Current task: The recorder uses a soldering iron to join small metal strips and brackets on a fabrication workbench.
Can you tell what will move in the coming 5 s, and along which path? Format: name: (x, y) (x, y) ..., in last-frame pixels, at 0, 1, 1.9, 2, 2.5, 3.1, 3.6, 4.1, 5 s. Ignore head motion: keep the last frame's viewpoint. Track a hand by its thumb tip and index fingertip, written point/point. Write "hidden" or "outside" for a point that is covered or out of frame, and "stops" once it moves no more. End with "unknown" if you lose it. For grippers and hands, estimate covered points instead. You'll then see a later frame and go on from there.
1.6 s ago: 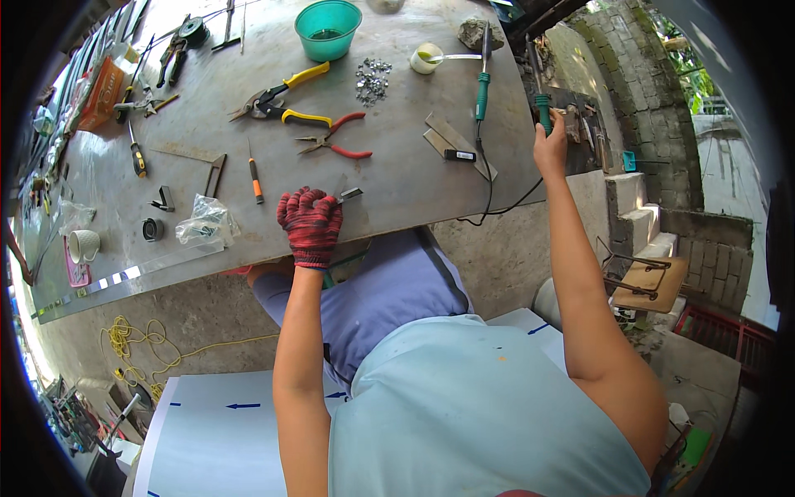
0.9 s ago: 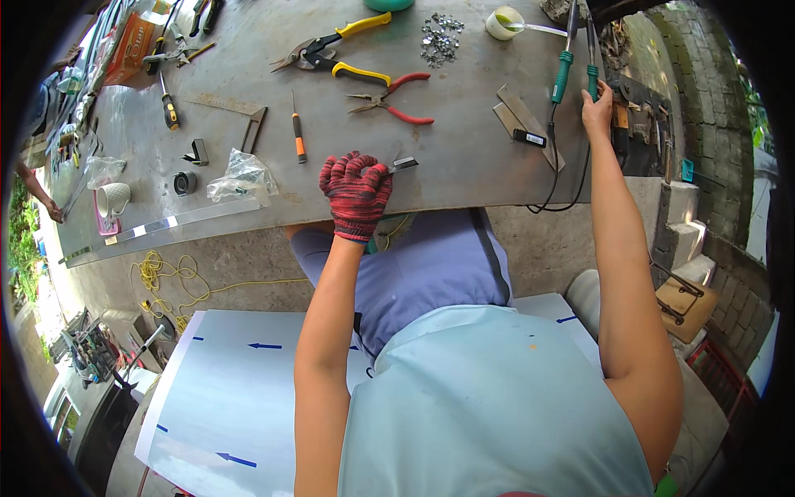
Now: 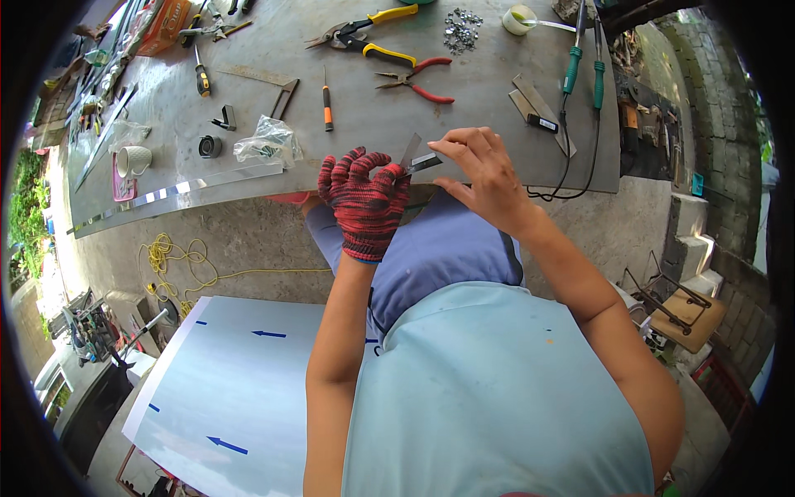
bent metal strip bracket: (411, 160) (381, 197) (402, 221) (403, 222) (404, 224) (402, 229) (397, 228) (401, 221) (402, 215)
left hand: (401, 178)/(397, 171) (403, 217)/(396, 191) (400, 236)/(394, 219) (398, 235)/(395, 218) (403, 235)/(400, 221) (406, 241)/(398, 220) (402, 245)/(396, 221) (400, 238)/(399, 215) (390, 236)/(400, 208)
right hand: (444, 180)/(437, 148) (433, 222)/(434, 210) (427, 220)/(417, 221) (426, 221)/(416, 222) (423, 229)/(424, 230) (420, 237)/(417, 236) (416, 236)/(409, 232) (418, 231)/(411, 226) (427, 217)/(426, 213)

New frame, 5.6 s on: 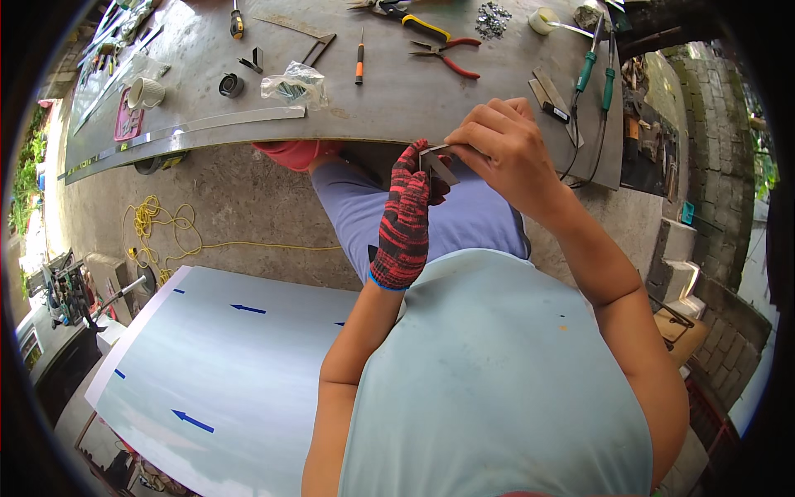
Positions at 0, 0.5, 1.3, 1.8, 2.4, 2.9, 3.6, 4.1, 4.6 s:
bent metal strip bracket: (432, 152) (445, 152) (422, 106) (430, 114) (432, 114) (432, 113) (430, 114) (427, 112) (446, 109)
left hand: (420, 171)/(422, 145) (459, 191)/(432, 142) (436, 116)/(417, 104) (421, 103)/(412, 105) (425, 105)/(416, 106) (428, 109)/(417, 110) (425, 105)/(417, 106) (418, 101)/(405, 100) (448, 129)/(453, 123)
right hand: (458, 151)/(457, 144) (465, 144)/(463, 134) (459, 122)/(457, 110) (457, 122)/(454, 113) (458, 120)/(454, 111) (458, 121)/(453, 111) (457, 121)/(451, 110) (456, 122)/(452, 111) (478, 132)/(477, 105)

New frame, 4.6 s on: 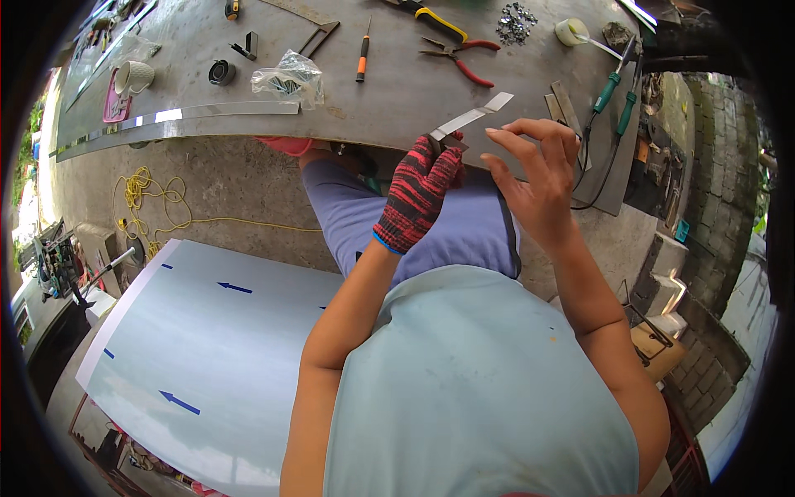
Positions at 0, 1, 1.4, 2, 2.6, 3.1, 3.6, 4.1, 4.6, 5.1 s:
bent metal strip bracket: (452, 125) (451, 196) (451, 194) (438, 190) (432, 201) (437, 200) (438, 192) (442, 156) (456, 96) (467, 99)
left hand: (451, 149)/(458, 140) (455, 204)/(450, 217) (452, 205)/(450, 214) (446, 192)/(444, 207) (439, 201)/(432, 213) (445, 204)/(440, 201) (426, 184)/(440, 179) (439, 168)/(446, 161) (409, 138)/(401, 128) (411, 126)/(404, 118)
right hand: (484, 160)/(487, 133) (469, 191)/(463, 181) (469, 188)/(463, 183) (461, 191)/(454, 187) (450, 204)/(445, 202) (459, 199)/(454, 189) (476, 177)/(467, 154) (474, 155)/(472, 145) (475, 105)/(477, 102) (531, 63)/(532, 58)

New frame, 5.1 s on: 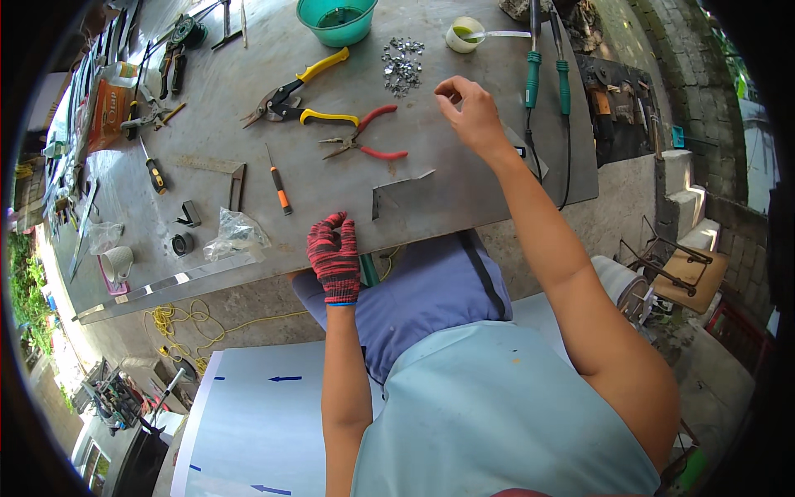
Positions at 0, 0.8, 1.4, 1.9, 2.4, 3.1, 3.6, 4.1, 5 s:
small solder piece: hidden hidden (422, 64) (416, 124) (398, 209) (386, 198) (383, 195) stops
left hand: (354, 224)/(346, 217) (441, 323)/(456, 296) (321, 219)/(313, 211) (328, 215)/(319, 208) (363, 222)/(353, 211) (382, 219)/(368, 200) stops
right hand: (435, 101)/(435, 94) (438, 56)/(435, 50) (423, 62)/(427, 58) (420, 125)/(422, 120) (404, 210)/(404, 205) (404, 205)/(403, 196) (407, 214)/(388, 195) (406, 209)/(387, 192) (402, 206)/(387, 190)

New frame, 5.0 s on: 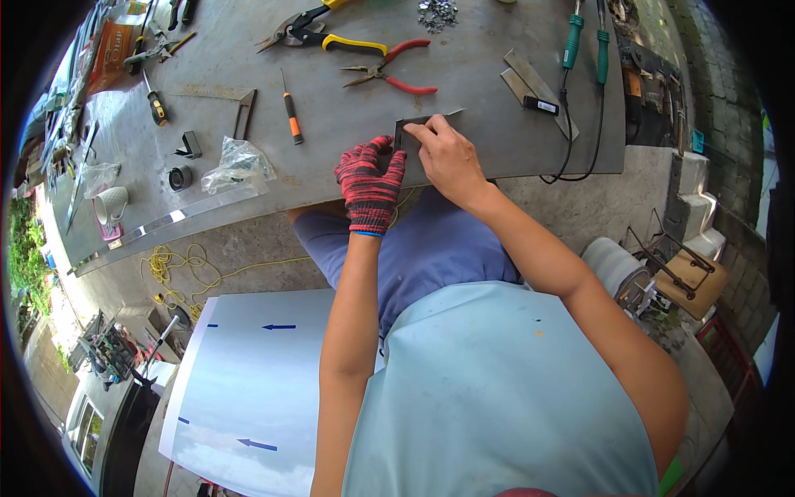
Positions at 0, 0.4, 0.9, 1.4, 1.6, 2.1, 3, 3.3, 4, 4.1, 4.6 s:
thin metal flux applicator strip: outside outside outside outside outside outside outside outside outside outside (571, 22)
right hand: (425, 145)/(410, 126) (426, 145)/(410, 126) (426, 143)/(410, 124) (424, 146)/(409, 127) (424, 146)/(409, 127) (430, 147)/(414, 127) (570, 43)/(574, 39) (533, 3)/(536, 10) outside outside (575, 21)/(572, 21)

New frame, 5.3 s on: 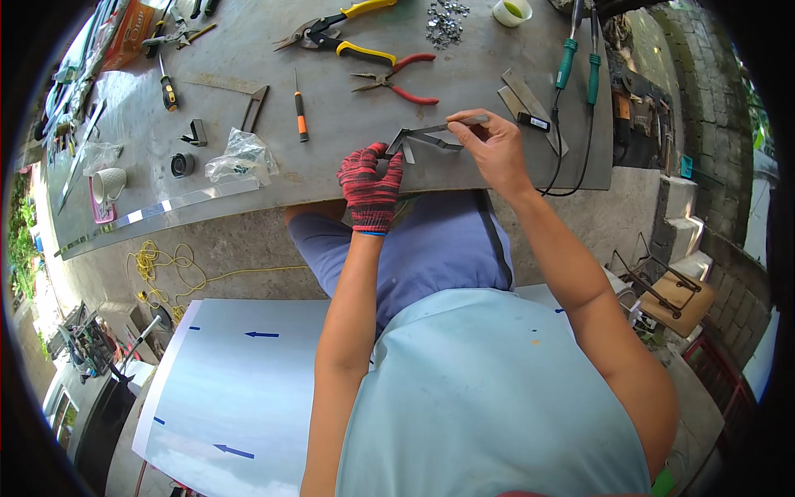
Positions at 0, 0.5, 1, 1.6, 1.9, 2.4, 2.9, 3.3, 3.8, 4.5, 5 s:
thin metal flux applicator strip: (445, 125) (440, 130) (442, 135) (441, 135) (442, 135) (439, 136) (446, 133) (523, 15) (537, 19) (542, 25) (542, 25)
left hand: (397, 158)/(385, 149) (395, 156)/(381, 146) (394, 155)/(378, 145) (392, 155)/(378, 144) (392, 155)/(378, 144) (391, 155)/(377, 143) (390, 154)/(377, 142) (386, 155)/(376, 142) (381, 155)/(370, 144) stops
right hand: (453, 126)/(450, 121) (447, 131)/(444, 125) (451, 137)/(448, 130) (449, 135)/(446, 129) (449, 137)/(447, 130) (450, 138)/(447, 131) (457, 133)/(453, 127) (545, 21)/(540, 25) (536, 20)/(536, 25) (581, 73)/(601, 72) (588, 69)/(606, 72)

